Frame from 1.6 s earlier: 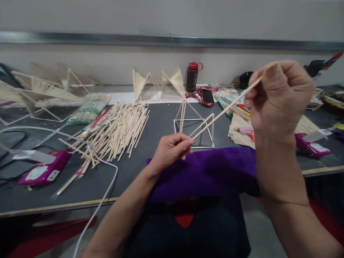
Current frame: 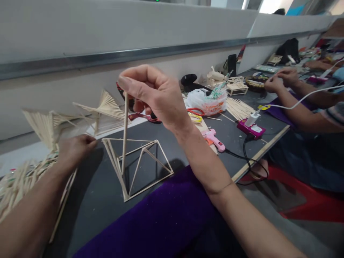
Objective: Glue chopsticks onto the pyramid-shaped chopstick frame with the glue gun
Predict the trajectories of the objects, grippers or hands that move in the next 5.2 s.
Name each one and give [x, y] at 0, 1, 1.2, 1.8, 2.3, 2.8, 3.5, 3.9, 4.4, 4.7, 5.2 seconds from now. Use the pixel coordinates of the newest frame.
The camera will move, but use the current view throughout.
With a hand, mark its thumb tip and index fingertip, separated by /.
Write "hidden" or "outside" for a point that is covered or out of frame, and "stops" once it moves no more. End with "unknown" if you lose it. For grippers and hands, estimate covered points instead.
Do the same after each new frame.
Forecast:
wooden chopstick: [125, 133] hidden hidden [217, 119] [163, 108] [143, 140] [137, 161] [137, 161] [135, 163] [134, 163] [132, 165]
left hand: [101, 140]/[96, 145] [214, 85]/[212, 85] [209, 91]/[209, 89] [211, 106]/[212, 107] [102, 123]/[107, 116] [123, 195]/[126, 180] [131, 202]/[136, 181] [134, 200]/[137, 187] stops

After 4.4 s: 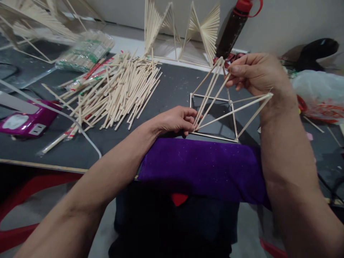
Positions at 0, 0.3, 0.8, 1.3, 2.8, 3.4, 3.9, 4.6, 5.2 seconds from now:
wooden chopstick: [213, 101] [212, 100] [211, 101] [210, 98] [208, 96] stops
right hand: [229, 71]/[230, 71] [227, 72]/[229, 70] [226, 69]/[228, 69] [226, 68]/[223, 67] [222, 65]/[219, 63] [221, 66]/[219, 64] [220, 66]/[217, 63] stops

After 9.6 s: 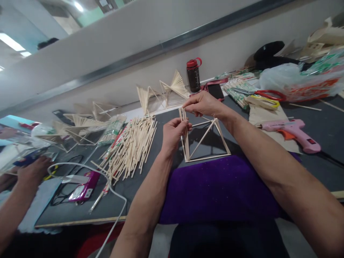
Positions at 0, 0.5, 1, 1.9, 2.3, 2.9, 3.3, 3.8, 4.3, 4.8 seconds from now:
pink glue gun: [291, 131] [291, 131] [291, 131] [290, 128] [298, 128] [323, 131] outside [252, 78] [217, 97] [213, 100]
left hand: [190, 120]/[188, 121] [191, 122]/[188, 123] [192, 122]/[189, 122] [192, 122]/[190, 121] [192, 122]/[189, 121] [192, 122]/[190, 122] [192, 122]/[190, 122] [192, 124]/[191, 125] [194, 126]/[193, 126] [194, 126]/[193, 126]
right hand: [186, 110]/[181, 111] [186, 107]/[182, 108] [233, 89]/[231, 96] [302, 132]/[304, 137] [304, 136]/[312, 139] [323, 150]/[336, 134] outside [244, 100]/[241, 96] [214, 105]/[215, 109] [210, 108]/[214, 114]

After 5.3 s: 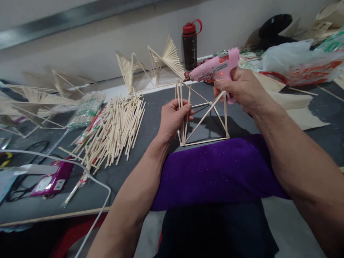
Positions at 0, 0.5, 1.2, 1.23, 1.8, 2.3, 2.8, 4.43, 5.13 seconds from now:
pink glue gun: [218, 70] [218, 70] [218, 69] [218, 69] [218, 69] [218, 69] [218, 68] outside [307, 114]
right hand: [213, 85]/[216, 91] [214, 84]/[220, 90] [214, 85]/[221, 90] [214, 84]/[220, 89] [215, 85]/[221, 90] [214, 85]/[220, 90] [213, 84]/[221, 90] [332, 94]/[329, 103] [303, 105]/[306, 107]

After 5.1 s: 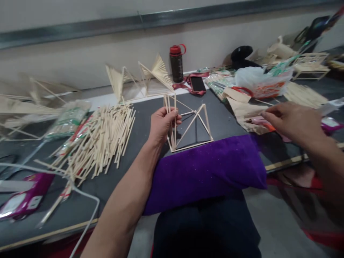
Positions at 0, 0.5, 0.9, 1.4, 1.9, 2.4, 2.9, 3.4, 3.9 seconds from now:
right hand: [261, 113]/[265, 115] [176, 89]/[179, 90] [171, 90]/[172, 92] [170, 94]/[171, 93] [166, 93]/[170, 94] [165, 94]/[170, 97] [165, 96]/[169, 98] [164, 96]/[170, 98] [164, 92]/[171, 98]

